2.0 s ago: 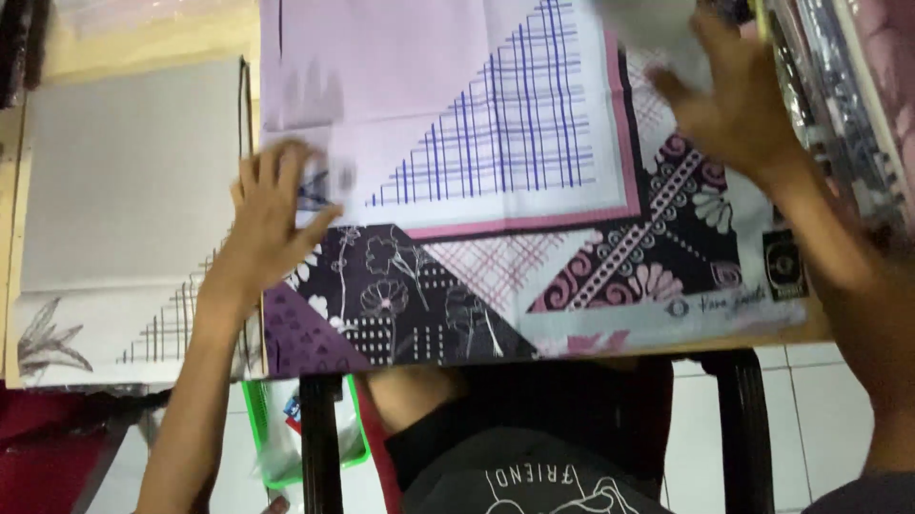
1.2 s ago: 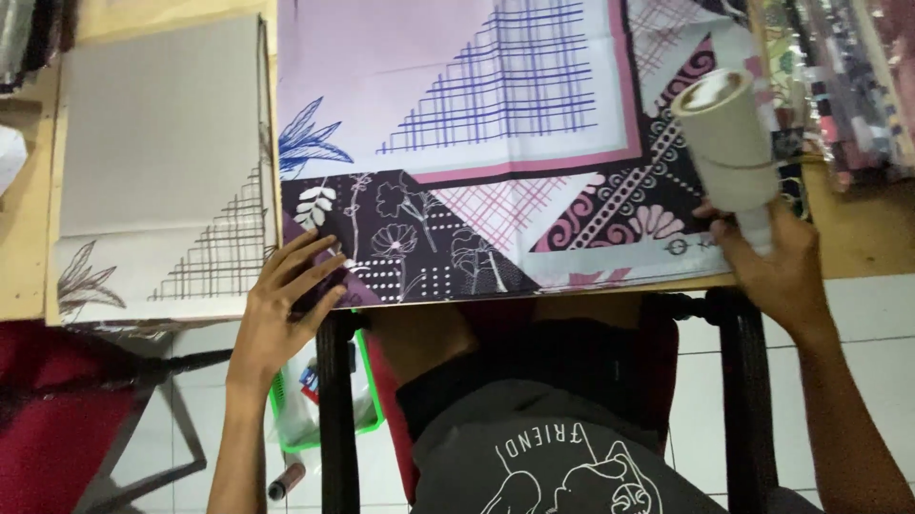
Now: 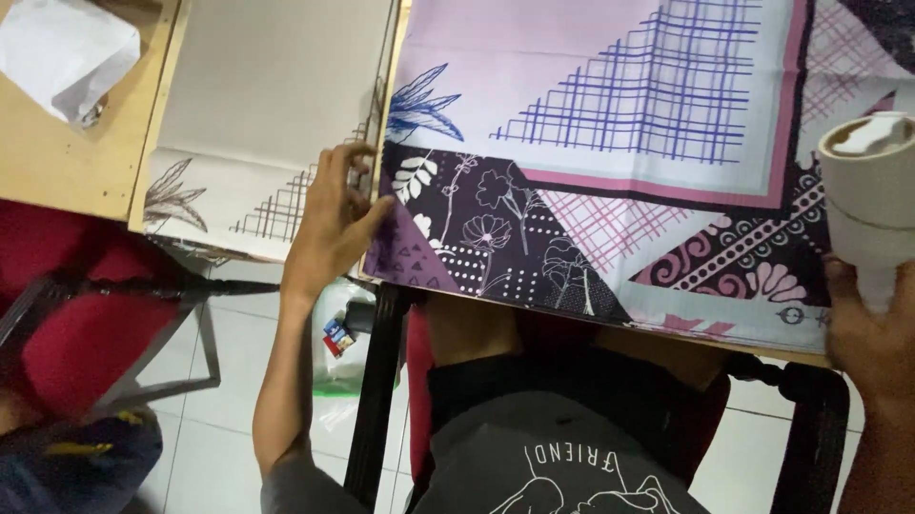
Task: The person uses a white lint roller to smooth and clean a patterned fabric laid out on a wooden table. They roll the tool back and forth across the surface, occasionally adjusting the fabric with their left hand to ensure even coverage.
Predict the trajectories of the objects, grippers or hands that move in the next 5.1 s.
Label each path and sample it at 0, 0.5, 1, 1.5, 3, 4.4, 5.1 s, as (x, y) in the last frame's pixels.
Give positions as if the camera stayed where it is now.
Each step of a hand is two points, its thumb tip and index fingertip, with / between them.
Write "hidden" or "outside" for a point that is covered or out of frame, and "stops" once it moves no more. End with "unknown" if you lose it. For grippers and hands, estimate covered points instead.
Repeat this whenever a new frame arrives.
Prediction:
white lint roller: (872, 200) (902, 87) (905, 75) (892, 74) outside (566, 119) (470, 112)
left hand: (392, 197)/(376, 153) (389, 190)/(383, 152) (388, 199)/(391, 169) (392, 207)/(393, 182) (616, 236)/(629, 152) (489, 34)/outside (457, 29)/outside
right hand: (835, 260)/(875, 251) (907, 170)/outside (907, 165)/outside outside (874, 340)/(844, 310) (623, 176)/(621, 139) (536, 156)/(523, 122)

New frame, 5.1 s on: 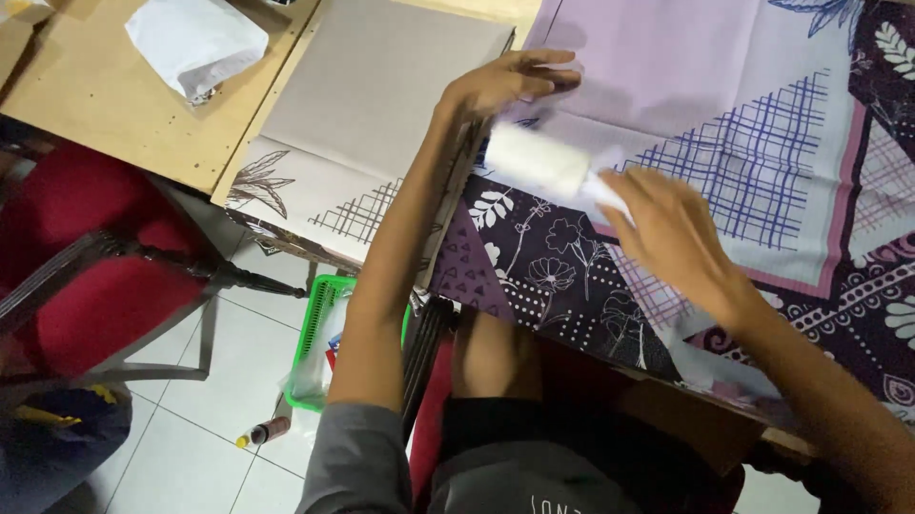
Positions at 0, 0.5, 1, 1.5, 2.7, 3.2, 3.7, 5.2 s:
white lint roller: (550, 164) (484, 301) (512, 297) (677, 327) outside (850, 295) outside (781, 233)
left hand: (548, 94)/(574, 58) (566, 80)/(572, 62) (509, 218)/(532, 181) (551, 263)/(552, 205) (564, 269)/(564, 201) (589, 248)/(584, 184) (672, 156)/(679, 112) (668, 188)/(684, 127)
right hand: (603, 214)/(597, 181) (546, 337)/(538, 313) (506, 356)/(494, 358) (665, 389)/(637, 390) outside/(876, 495) (836, 373)/(819, 377) outside (761, 312)/(763, 298)

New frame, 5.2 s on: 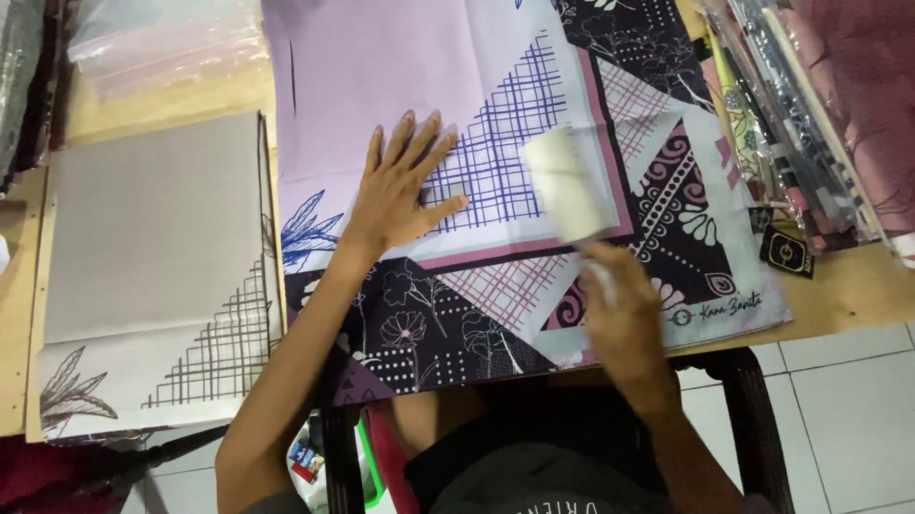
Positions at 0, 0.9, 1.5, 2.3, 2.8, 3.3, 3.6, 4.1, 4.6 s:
white lint roller: (572, 197) (624, 132) (379, 282) (375, 363) (424, 342) (485, 334) (640, 306) (532, 329) (791, 306)
left hand: (471, 197)/(458, 134) (410, 149)/(404, 108) (347, 130)/(354, 100) (340, 126)/(353, 97) (348, 153)/(368, 136) (391, 334)/(387, 281) (400, 333)/(389, 275) (405, 333)/(392, 274) (409, 336)/(396, 277)
right hand: (591, 271)/(587, 260) (634, 218)/(661, 187) (446, 287)/(427, 271) (442, 353)/(426, 339) (463, 423)/(451, 408) (511, 396)/(488, 400) (646, 368)/(619, 379) (566, 397)/(553, 408) (765, 379)/(734, 388)

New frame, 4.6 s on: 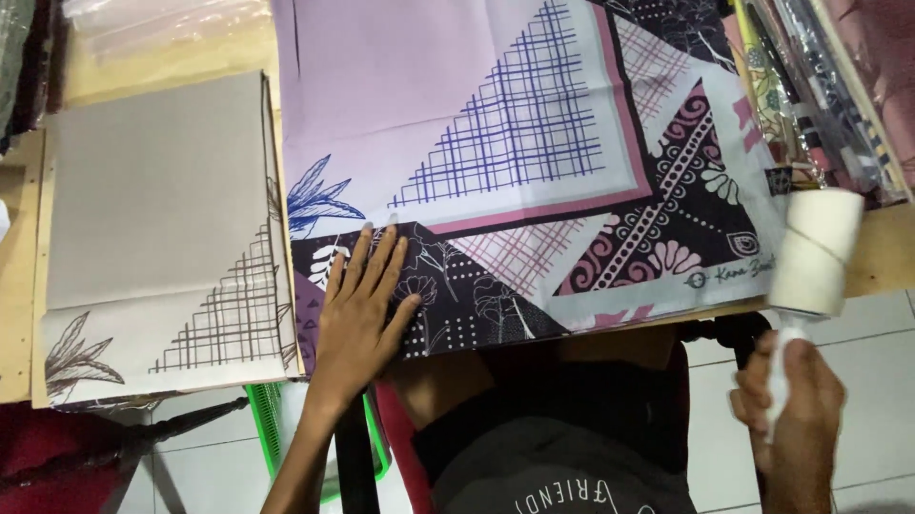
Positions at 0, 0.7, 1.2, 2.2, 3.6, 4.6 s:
white lint roller: (812, 266) (841, 228) (550, 160) (742, 106) (652, 243) (826, 254)
left hand: (420, 297)/(405, 238) (423, 287)/(409, 233) (489, 157)/(474, 98) (491, 159)/(474, 97) (525, 229)/(540, 162) (521, 229)/(538, 162)
right hand: (784, 339)/(750, 350) (834, 316)/(795, 323) (583, 224)/(582, 196) (732, 185)/(746, 165) (662, 324)/(648, 309) (797, 343)/(772, 327)

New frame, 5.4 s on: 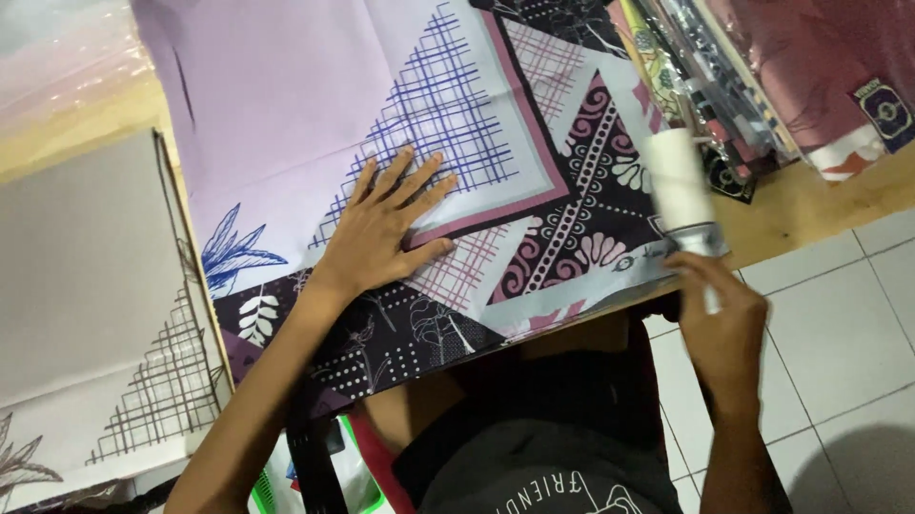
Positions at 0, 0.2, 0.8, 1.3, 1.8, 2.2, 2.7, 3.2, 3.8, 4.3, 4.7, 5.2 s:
white lint roller: (682, 191) (714, 155) (645, 77) (348, 219) (362, 382) (311, 276) (319, 347) (356, 429) (333, 401) (357, 359) (426, 309) (652, 232)
left hand: (451, 243)/(455, 174) (453, 243)/(455, 173) (462, 242)/(459, 171) (275, 143)/(302, 129) (262, 149)/(287, 117) (241, 146)/(288, 118) (248, 149)/(280, 116) (253, 149)/(285, 120) (253, 145)/(286, 116) (205, 300)/(253, 241) (337, 332)/(318, 276) (368, 324)/(334, 268)
right hand: (690, 277)/(665, 267) (706, 254)/(679, 247) (660, 152)/(643, 138) (437, 242)/(406, 212) (427, 338)/(400, 329) (382, 273)/(354, 257) (400, 327)/(370, 319) (422, 387)/(389, 376) (414, 378)/(374, 361) (400, 417)/(385, 418) (469, 365)/(454, 387) (658, 322)/(640, 333)

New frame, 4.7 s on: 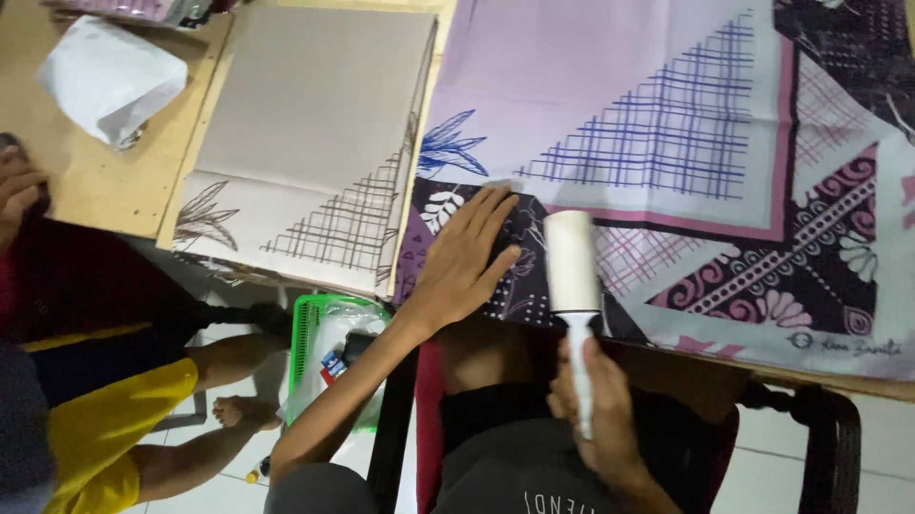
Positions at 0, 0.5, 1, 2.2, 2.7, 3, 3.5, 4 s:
white lint roller: (573, 276) (847, 321) (875, 339) (741, 188) outside (718, 191) outside (781, 213)
left hand: (516, 247)/(515, 195) (531, 258)/(528, 196) (526, 262)/(525, 198) (624, 174)/(628, 104) (622, 161)/(629, 95) stops
right hand: (589, 344)/(561, 356) (804, 408)/(771, 410) (829, 422)/(811, 414) (723, 273)/(748, 253) (885, 240)/(903, 223) (721, 275)/(741, 250) (895, 249)/outside (767, 292)/(783, 271)

